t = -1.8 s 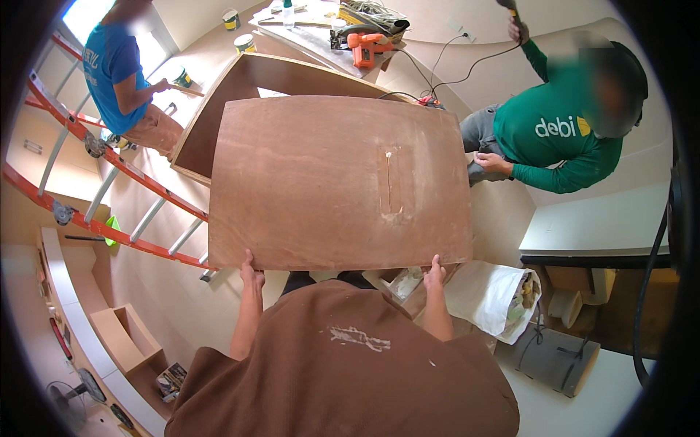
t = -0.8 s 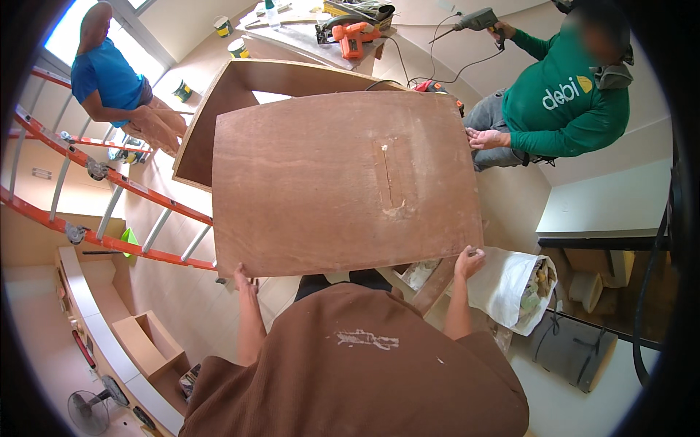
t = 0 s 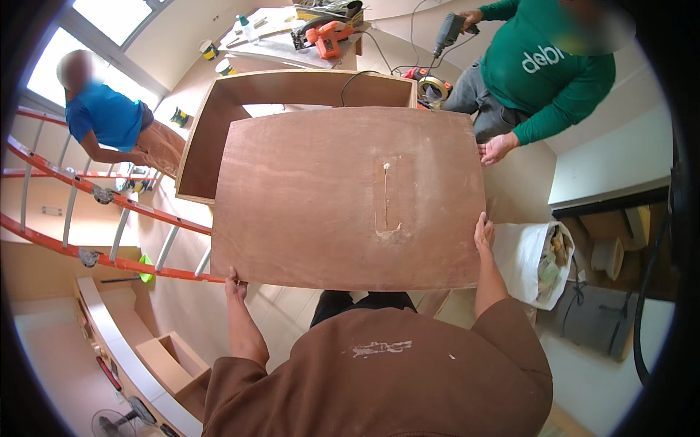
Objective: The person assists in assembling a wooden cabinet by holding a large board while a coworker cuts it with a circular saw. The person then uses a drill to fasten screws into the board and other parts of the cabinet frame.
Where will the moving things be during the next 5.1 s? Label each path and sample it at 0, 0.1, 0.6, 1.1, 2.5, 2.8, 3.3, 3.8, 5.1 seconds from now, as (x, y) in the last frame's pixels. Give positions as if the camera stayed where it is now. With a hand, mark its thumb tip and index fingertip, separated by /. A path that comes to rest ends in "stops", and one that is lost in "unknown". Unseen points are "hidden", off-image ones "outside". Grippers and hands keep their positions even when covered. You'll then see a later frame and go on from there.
large plywood board: (350, 194) (352, 199) (348, 224) (351, 225) (296, 202) (305, 180) (370, 271) (356, 317) (463, 409)
left hand: (231, 266)/(235, 266) (230, 264)/(234, 263) (220, 264)/(220, 263) (205, 221)/(200, 217) (120, 228)/(111, 237) (162, 313)/(115, 288) (352, 399)/(329, 407) (380, 424)/(374, 432) outside
right hand: (484, 213)/(485, 221) (485, 224)/(485, 233) (467, 285)/(464, 294) (464, 287)/(460, 295) (416, 294)/(407, 299) (396, 301)/(384, 303) (461, 356)/(467, 353) outside outside

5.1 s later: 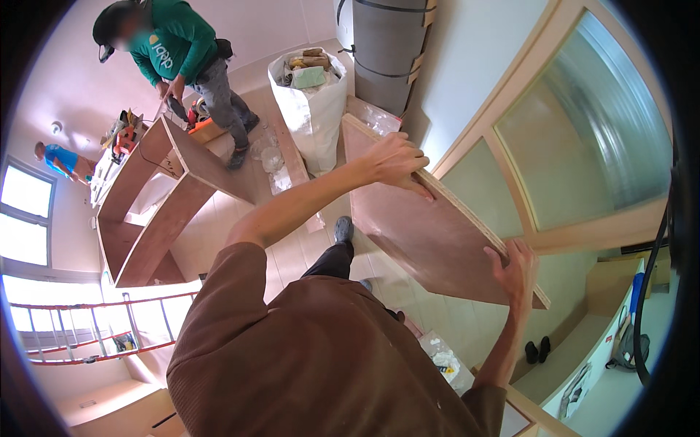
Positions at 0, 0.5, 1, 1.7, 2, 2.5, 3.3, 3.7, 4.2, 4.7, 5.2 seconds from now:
large plywood board: (427, 229) (410, 161) (391, 143) (400, 134) (390, 126) (388, 139) stops
left hand: (427, 198)/(410, 167) (401, 113)/(394, 94) (379, 95)/(375, 81) (383, 80)/(384, 67) (343, 129)/(343, 116) (327, 284)/(319, 284) (307, 335)/(305, 335) (255, 337)/(253, 337) (170, 268)/(163, 262) (157, 234)/(149, 221) (167, 223)/(167, 220)
right hand: (491, 249)/(508, 256) (451, 150)/(467, 157) (420, 123)/(434, 130) (427, 109)/(440, 115) (425, 102)/(436, 100) (372, 153)/(368, 147) (341, 231)/(342, 227) (314, 254)/(316, 253) (294, 233)/(298, 233) (295, 236)/(299, 238) (276, 321)/(282, 319)

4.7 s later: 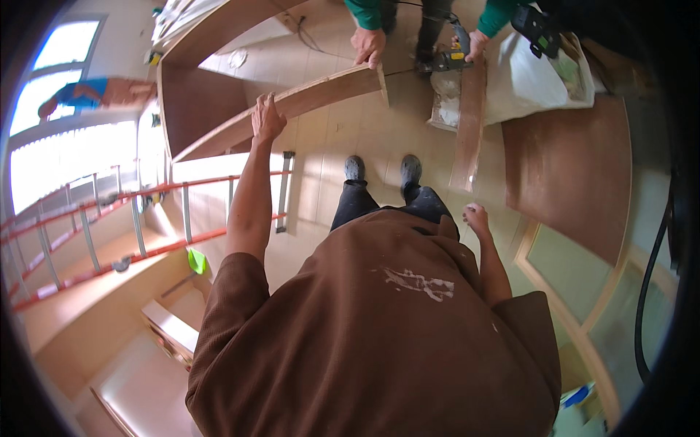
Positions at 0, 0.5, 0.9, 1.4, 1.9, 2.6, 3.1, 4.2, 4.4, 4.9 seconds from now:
left hand: (282, 116)/(273, 93) (295, 98)/(294, 92) (279, 105)/(279, 96) (276, 111)/(277, 103) (277, 115)/(280, 106) (274, 112)/(273, 106) stops
right hand: (464, 208)/(464, 208) (395, 272)/(399, 271) (393, 260)/(394, 259) (403, 220)/(402, 221) (357, 207)/(359, 208) (363, 213)/(364, 214) (365, 213)/(365, 214) stops

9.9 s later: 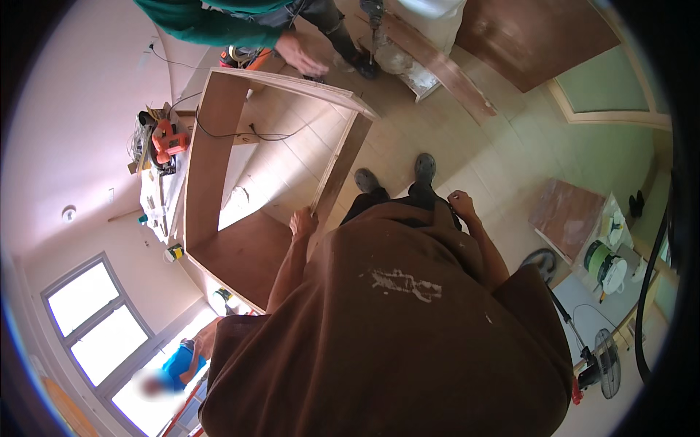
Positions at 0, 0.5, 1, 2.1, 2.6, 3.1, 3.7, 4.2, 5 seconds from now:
orange folding ladder: (278, 385) (278, 385) (278, 385) (278, 385) (278, 385) (278, 385) (283, 399) (288, 400) (292, 411)
left hand: (315, 215)/(311, 211) (318, 206)/(315, 204) (321, 201)/(319, 199) (380, 257)/(380, 255) (353, 246)/(353, 243) (360, 337)/(361, 339) (302, 389)/(305, 392) (311, 397)/(312, 396) (334, 408)/(339, 406)
right hand: (450, 196)/(451, 197) (451, 184)/(453, 185) (367, 148)/(366, 146) (321, 103)/(314, 92) (316, 34)/(315, 28) (450, 175)/(452, 176) (259, 358)/(252, 343) (266, 371)/(265, 366) (297, 384)/(288, 381)

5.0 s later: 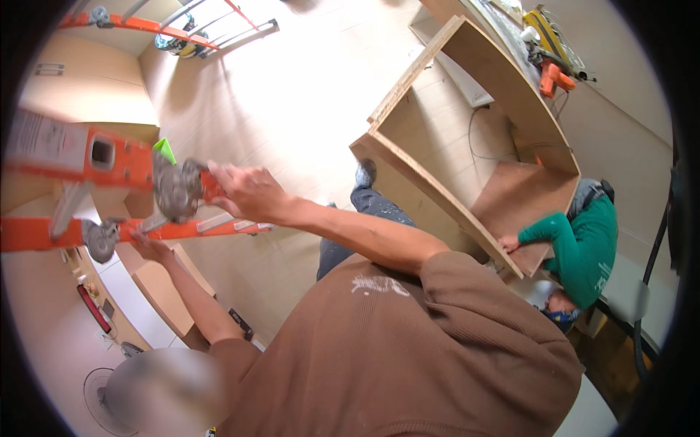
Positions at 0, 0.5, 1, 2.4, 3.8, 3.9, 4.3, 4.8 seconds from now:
orange folding ladder: (142, 202) (176, 211) stops
left hand: (138, 232)/(137, 229) (316, 89)/(308, 99) (287, 113)/(284, 119) (393, 75)/(403, 83) (394, 70)/(405, 79) (395, 70)/(405, 79) (397, 68)/(405, 76) (394, 74)/(403, 81)
right hand: (223, 198)/(222, 172) (382, 124)/(389, 119) (377, 118)/(394, 126) (356, 115)/(372, 121) (377, 150)/(373, 160) stops

